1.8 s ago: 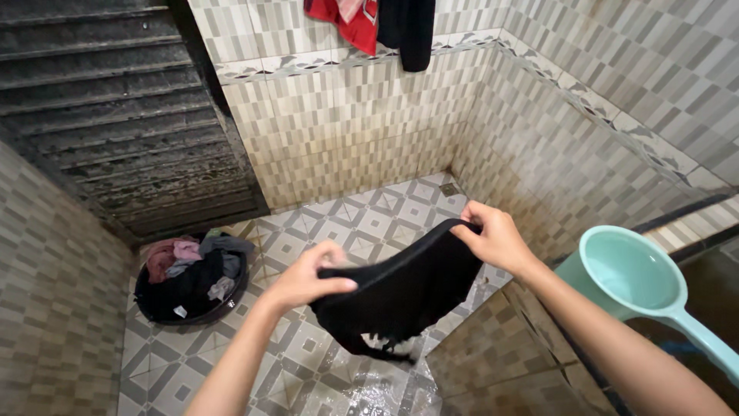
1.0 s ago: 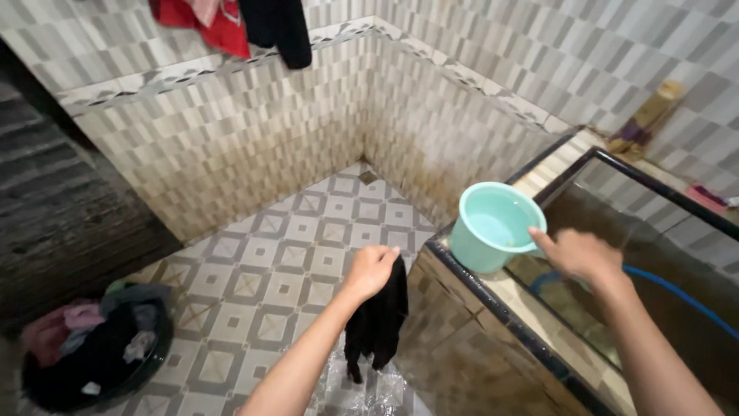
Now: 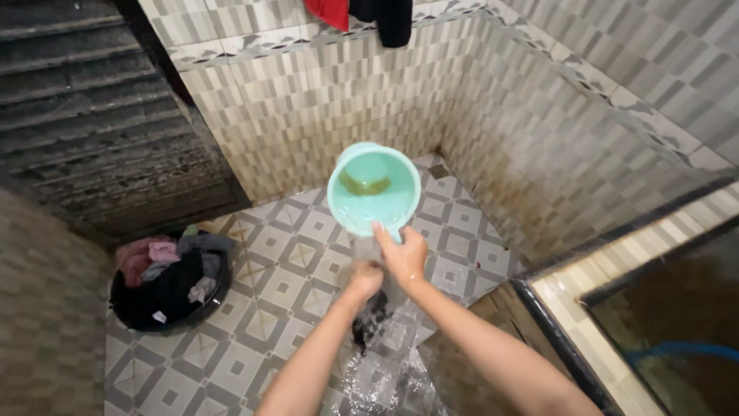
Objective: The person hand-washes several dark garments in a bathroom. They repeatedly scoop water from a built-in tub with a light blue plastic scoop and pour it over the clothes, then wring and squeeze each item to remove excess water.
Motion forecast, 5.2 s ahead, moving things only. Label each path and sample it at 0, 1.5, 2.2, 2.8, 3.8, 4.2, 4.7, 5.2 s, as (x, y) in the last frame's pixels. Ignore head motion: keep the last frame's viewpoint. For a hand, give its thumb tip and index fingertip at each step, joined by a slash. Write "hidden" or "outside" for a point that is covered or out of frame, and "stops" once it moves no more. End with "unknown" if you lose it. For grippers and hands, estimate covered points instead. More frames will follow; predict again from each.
light blue plastic scoop: (373, 191) (697, 407) (549, 193) (377, 195) (671, 192) (727, 412) (701, 255) (429, 196)
black garment: (369, 318) (439, 323) (401, 325) (361, 323) (397, 306) (420, 315) (412, 315) (386, 332)
left hand: (381, 270)/(384, 269) (458, 279)/(447, 278) (428, 281)/(420, 274) (383, 275)/(383, 270) (420, 257)/(410, 257) (440, 266)/(431, 267) (445, 265)/(430, 265) (410, 282)/(406, 280)
right hand: (377, 225)/(391, 241) (695, 415)/outside (551, 228)/(517, 237) (372, 227)/(379, 240) (632, 267)/(663, 263) (727, 412)/outside (721, 299)/(677, 304) (426, 231)/(417, 250)

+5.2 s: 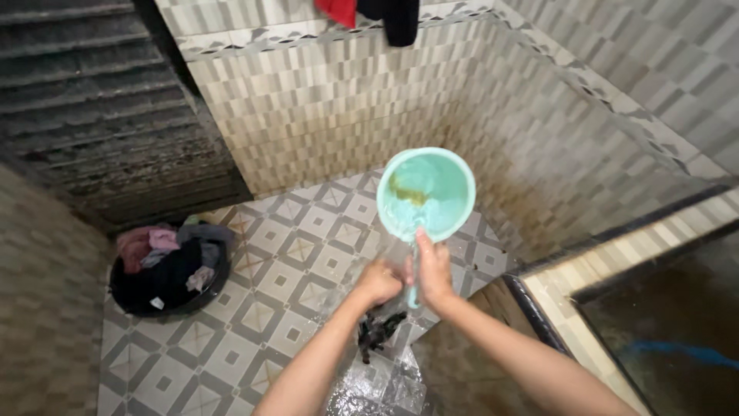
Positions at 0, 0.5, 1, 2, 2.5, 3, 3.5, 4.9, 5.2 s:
light blue plastic scoop: (426, 195) (399, 215) (585, 203) (606, 249) stops
black garment: (379, 328) (364, 323) (370, 318) (409, 284) (403, 334) (384, 296) (390, 300) (426, 324) (419, 322)
left hand: (405, 280)/(401, 278) (390, 284)/(386, 278) (396, 281)/(382, 282) (356, 287)/(374, 291) (360, 311)/(376, 311) (380, 281)/(402, 276) (328, 298)/(377, 274) (443, 343)/(433, 330) (430, 351)/(392, 306)
right hand: (421, 229)/(412, 248) (400, 258)/(411, 254) (618, 259)/(635, 251) (409, 261)/(411, 264) (399, 319)/(406, 323) (379, 305)/(401, 265) (402, 311)/(408, 293) (423, 283)/(421, 284) (425, 293)/(421, 287)

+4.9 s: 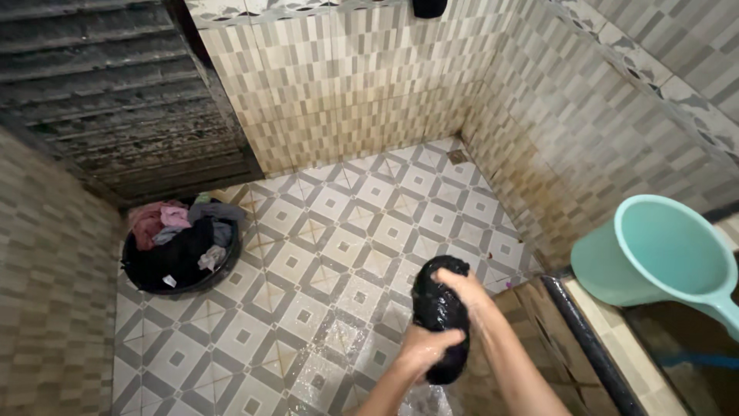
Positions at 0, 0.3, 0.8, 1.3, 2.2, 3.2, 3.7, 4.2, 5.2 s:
black garment: (440, 318) (433, 315) (456, 297) (431, 291) (440, 304) (450, 265) (433, 281) (448, 312) (420, 249)
left hand: (459, 339)/(447, 323) (445, 347)/(406, 297) (461, 340)/(423, 269) (423, 288)/(406, 251) (443, 358)/(458, 323) (384, 285)/(414, 272) (430, 287)/(384, 251) (490, 366)/(505, 347) (385, 281)/(412, 262)
right hand: (439, 275)/(436, 275) (441, 286)/(436, 279) (468, 277)/(469, 264) (485, 267)/(447, 261) (426, 265)/(428, 257) (493, 254)/(467, 227) (490, 255)/(466, 242) (424, 266)/(417, 284) (431, 232)/(444, 215)

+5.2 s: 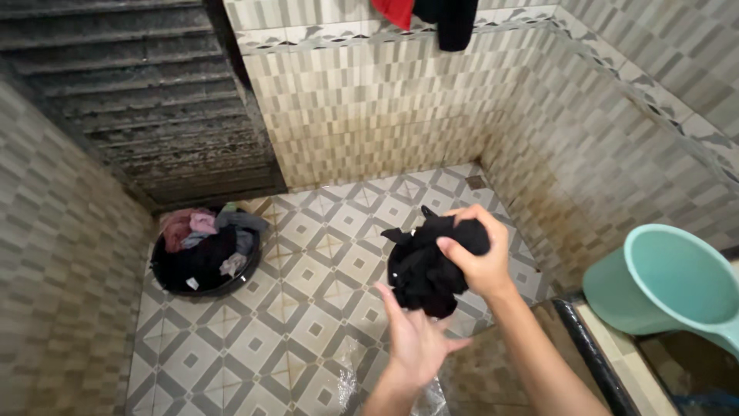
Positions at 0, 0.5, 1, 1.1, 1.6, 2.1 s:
black garment: (432, 263) (424, 296) (417, 313) (397, 305) (200, 226) (164, 229)
left hand: (396, 291)/(424, 275) (431, 293)/(416, 272) (445, 337)/(440, 313) (409, 318)/(396, 294) (142, 226)/(130, 247) (214, 316)/(211, 316)
right hand: (443, 244)/(456, 229) (435, 263)/(424, 266) (404, 287)/(400, 279) (386, 272)/(367, 269) (225, 191)/(215, 201) (327, 260)/(326, 249)

